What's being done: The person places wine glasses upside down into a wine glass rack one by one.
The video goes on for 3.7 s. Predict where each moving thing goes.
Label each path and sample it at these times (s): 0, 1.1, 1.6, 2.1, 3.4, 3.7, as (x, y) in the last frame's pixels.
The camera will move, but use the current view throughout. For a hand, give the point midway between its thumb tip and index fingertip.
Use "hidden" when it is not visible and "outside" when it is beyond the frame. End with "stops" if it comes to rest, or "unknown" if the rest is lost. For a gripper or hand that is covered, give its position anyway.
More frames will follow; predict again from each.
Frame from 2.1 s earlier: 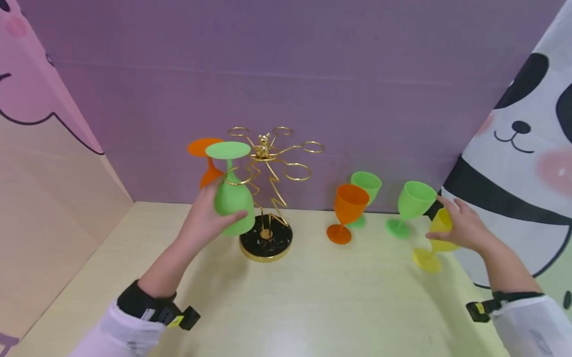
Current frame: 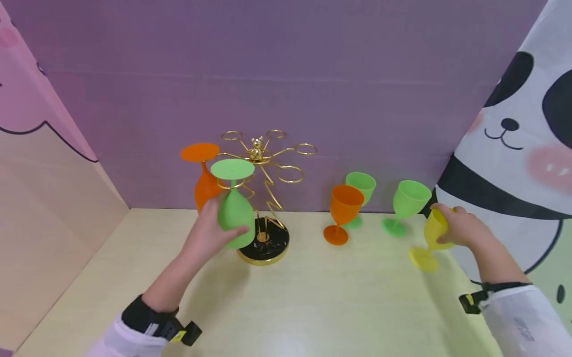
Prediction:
left hand: (242, 207) (239, 213) (237, 217) (234, 220) (237, 135) (253, 118)

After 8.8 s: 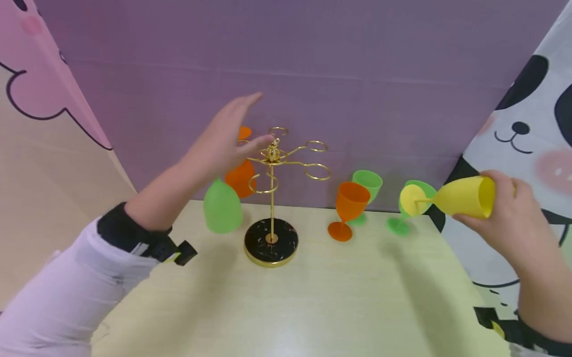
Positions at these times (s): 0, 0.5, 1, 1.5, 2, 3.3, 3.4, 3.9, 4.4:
yellow plastic wine glass: (454, 197) (436, 209) (398, 229) (346, 248) (319, 262) (299, 269) stops
left hand: (270, 115) (228, 174) (223, 218) (254, 240) (291, 261) (304, 275) stops
right hand: (473, 195) (466, 217) (426, 232) (366, 248) (338, 263) (322, 272) (321, 272) stops

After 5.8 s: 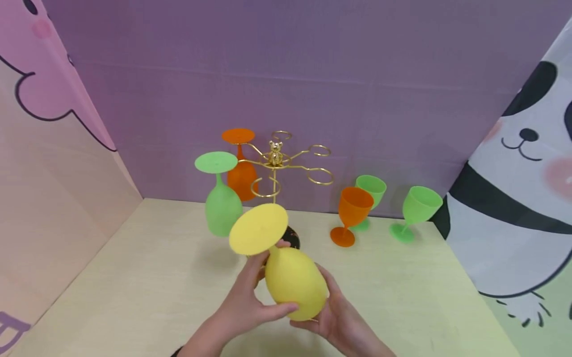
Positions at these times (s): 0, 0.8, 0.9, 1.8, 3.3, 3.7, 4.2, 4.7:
yellow plastic wine glass: (285, 268) (238, 234) (235, 232) (238, 217) (257, 211) (258, 212) (259, 215) (261, 217)
left hand: (291, 272) (245, 237) (242, 233) (244, 215) (262, 208) (262, 210) (263, 213) (265, 215)
right hand: (321, 272) (342, 253) (346, 249) (380, 208) (345, 206) stops

